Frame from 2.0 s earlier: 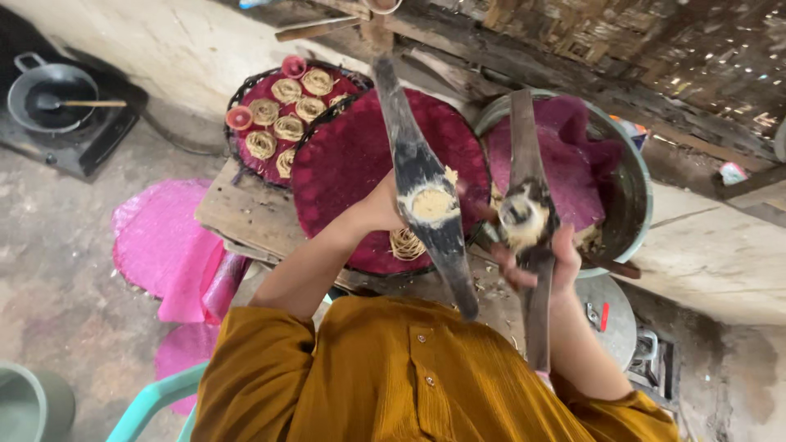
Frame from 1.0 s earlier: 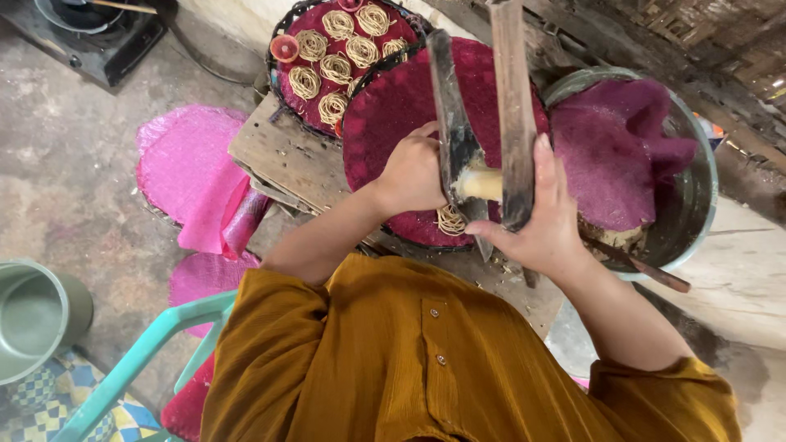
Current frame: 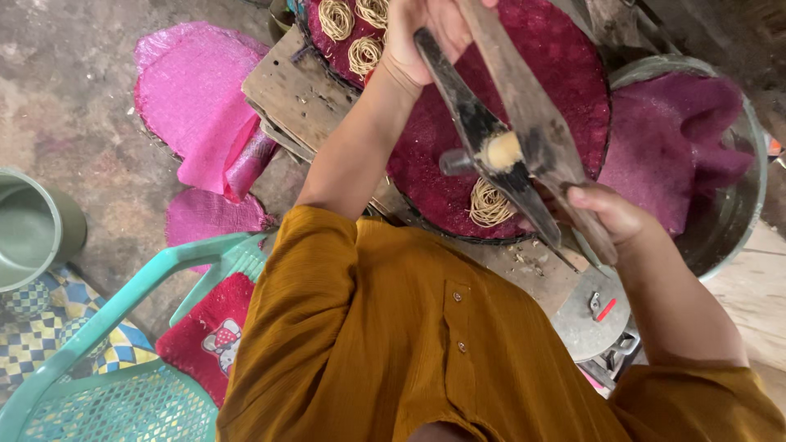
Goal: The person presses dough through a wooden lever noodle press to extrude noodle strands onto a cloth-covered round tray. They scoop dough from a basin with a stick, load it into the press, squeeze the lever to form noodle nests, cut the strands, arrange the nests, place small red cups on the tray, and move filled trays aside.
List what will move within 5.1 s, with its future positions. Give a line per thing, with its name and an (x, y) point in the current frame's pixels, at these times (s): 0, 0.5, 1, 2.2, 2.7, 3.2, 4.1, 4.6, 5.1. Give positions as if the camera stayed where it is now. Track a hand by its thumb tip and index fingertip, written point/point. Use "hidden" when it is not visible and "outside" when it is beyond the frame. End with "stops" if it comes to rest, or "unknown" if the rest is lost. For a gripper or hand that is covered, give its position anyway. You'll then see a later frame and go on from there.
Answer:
dark wooden press handle with dough barrel: (491, 153) (476, 158) (459, 174) (459, 113) (436, 97) (402, 94) (453, 59) (439, 40) hidden
wooden press handle with white plunger: (543, 133) (534, 149) (509, 168) (500, 94) (485, 77) (458, 91) (492, 42) (481, 28) (459, 31)
right hand: (574, 193)/(524, 185) (569, 236)/(541, 225) (551, 255)/(532, 228) (543, 143)/(510, 160) (528, 145)/(517, 153) (512, 160)/(504, 148) (539, 82)/(522, 108) (534, 82)/(528, 71) (513, 88)/(518, 60)

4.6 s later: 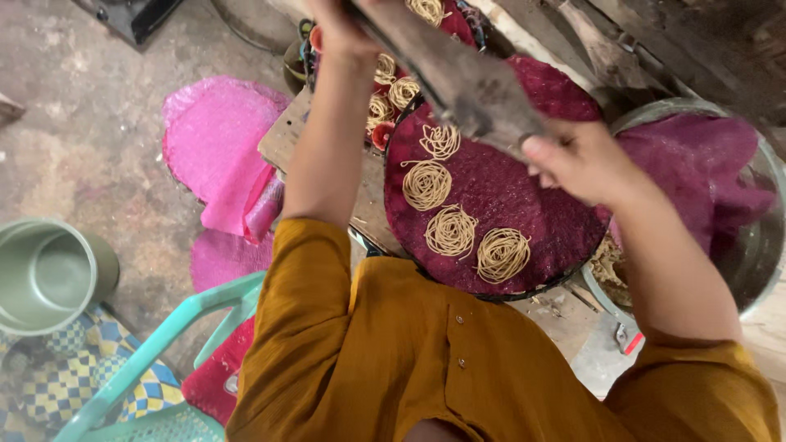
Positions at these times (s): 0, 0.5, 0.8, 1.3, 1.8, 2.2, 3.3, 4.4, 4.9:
dark wooden press handle with dough barrel: (440, 108) hidden hidden hidden (576, 129) (670, 269) (606, 240) (589, 245) (627, 262)
wooden press handle with white plunger: (479, 96) (458, 103) (482, 128) (474, 103) (605, 127) outside (670, 304) (602, 301) (582, 264)
brown wooden scooping stick: hidden hidden hidden (711, 345) (711, 345) (673, 332) (631, 319) (674, 318) outside
scooped lump of tan dough: hidden hidden hidden hidden hidden hidden hidden (626, 262) (692, 276)
right hand: (533, 146)/(528, 130) (513, 153)/(517, 121) (532, 177)/(537, 145) (510, 154)/(520, 133) (619, 178)/(571, 186) (727, 297)/outside (617, 309)/(613, 298) (698, 344)/(690, 322) outside

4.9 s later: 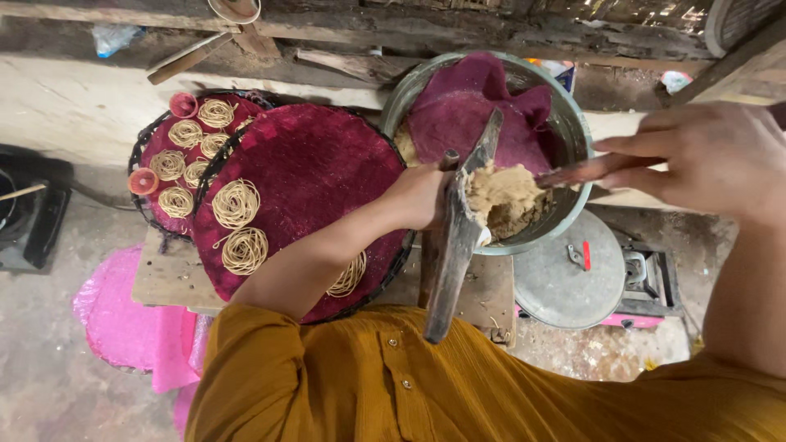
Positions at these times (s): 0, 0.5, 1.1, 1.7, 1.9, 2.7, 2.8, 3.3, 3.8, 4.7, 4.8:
dark wooden press handle with dough barrel: (464, 209) (445, 174) (417, 200) (413, 203) (411, 202) (468, 208) (464, 206) (445, 176) (465, 200) (464, 185) (460, 178)
wooden press handle with white plunger: (434, 233) (452, 237) (438, 256) (435, 253) (434, 253) (434, 248) (431, 247) (456, 242) (467, 250) (444, 239) (449, 247)
brown wooden scooping stick: (602, 166) (572, 153) (526, 222) (526, 241) (542, 246) (634, 174) (622, 166) (603, 146) (579, 159) (573, 149) (590, 147)
scooped lump of tan dough: (501, 192) (452, 157) (419, 185) (414, 189) (413, 187) hidden hidden hidden hidden hidden hidden
scooped lump of tan dough: hidden hidden hidden hidden hidden (508, 196) (500, 193) (456, 157) (478, 186) (473, 166) (470, 157)
left hand: (455, 206)/(453, 190) (436, 182)/(432, 166) (425, 216)/(425, 192) (427, 225)/(423, 201) (424, 227)/(421, 202) (457, 199)/(454, 191) (455, 197)/(453, 190) (439, 187)/(435, 178) (463, 196)/(459, 185) (461, 185)/(453, 175) (453, 172)/(446, 168)
right hand: (608, 182)/(608, 147) (591, 162)/(587, 144) (521, 226)/(520, 222) (511, 246)/(517, 242) (523, 249)/(526, 246) (612, 195)/(604, 172) (606, 188)/(596, 162) (610, 148)/(618, 132) (527, 173)/(520, 169) (525, 166)/(516, 159) (546, 157)/(545, 148)

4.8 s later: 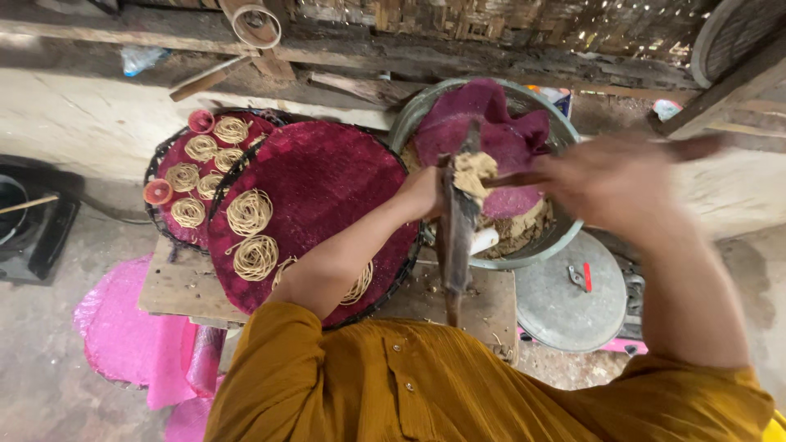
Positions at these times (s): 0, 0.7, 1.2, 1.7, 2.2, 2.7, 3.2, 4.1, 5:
dark wooden press handle with dough barrel: (463, 196) (478, 188) (473, 183) (469, 202) (381, 149) (369, 134) (279, 220) (324, 212) (507, 252)
wooden press handle with white plunger: (452, 264) (493, 251) (488, 245) (464, 259) (438, 234) (441, 209) (477, 202) (364, 194) (537, 229)
brown wooden scooping stick: (589, 166) (565, 188) (558, 199) (537, 233) (564, 246) (531, 245) hidden hidden hidden
scooped lump of tan dough: (474, 173) (487, 172) (501, 166) (503, 192) hidden hidden hidden hidden hidden
left hand: (457, 190)/(449, 187) (469, 187)/(462, 176) (467, 188)/(462, 181) (464, 200)/(457, 187) (408, 187)/(420, 148) (405, 164)/(407, 133) (298, 253)/(309, 172) (338, 218)/(329, 197) (541, 165)/(481, 118)
right hand: (547, 174)/(546, 166) (566, 193)/(585, 192) (558, 210)/(568, 207) (532, 240)/(541, 236) (552, 246)/(567, 247) (529, 245)/(540, 229) (523, 248)/(446, 213) (367, 254)/(362, 182) (542, 296)/(525, 262)

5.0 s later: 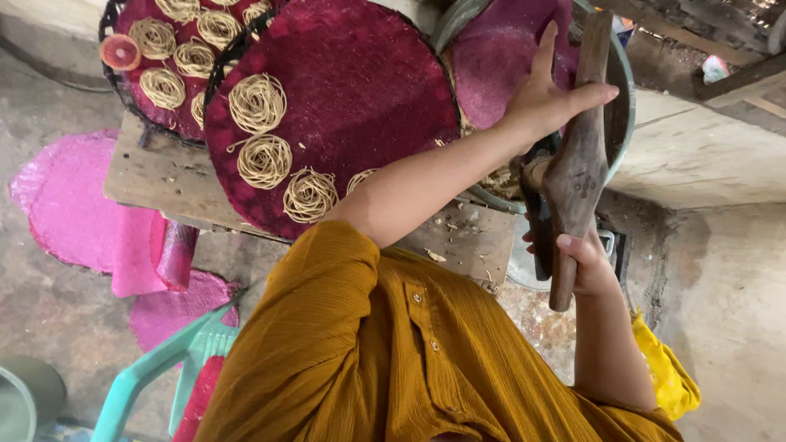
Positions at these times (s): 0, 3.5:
dark wooden press handle with dough barrel: (536, 190) (416, 96)
wooden press handle with white plunger: (577, 172) (458, 74)
left hand: (613, 100)/(547, 27) outside
right hand: (565, 241)/(547, 204) (510, 124)/(483, 124)

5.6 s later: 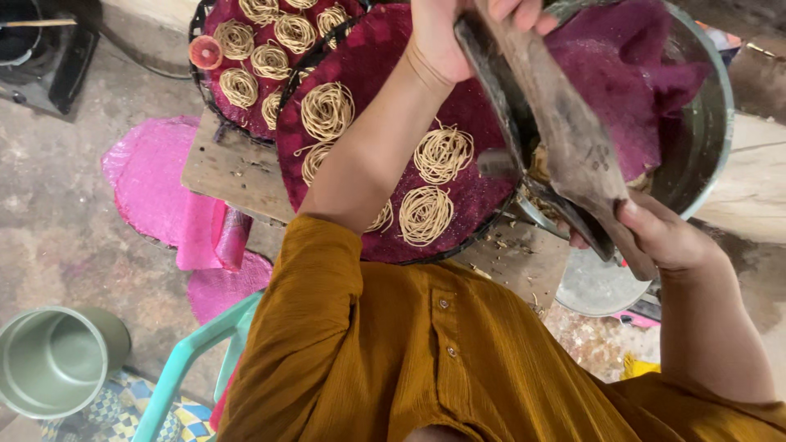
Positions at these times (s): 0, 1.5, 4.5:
dark wooden press handle with dough barrel: (526, 153) (495, 142) (452, 139)
wooden press handle with white plunger: (577, 150) (542, 164) (502, 135)
left hand: outside/(478, 10) outside/(480, 11) outside/(361, 15)
right hand: (623, 207)/(575, 217) (582, 219)/(576, 198) (566, 189)/(571, 177)

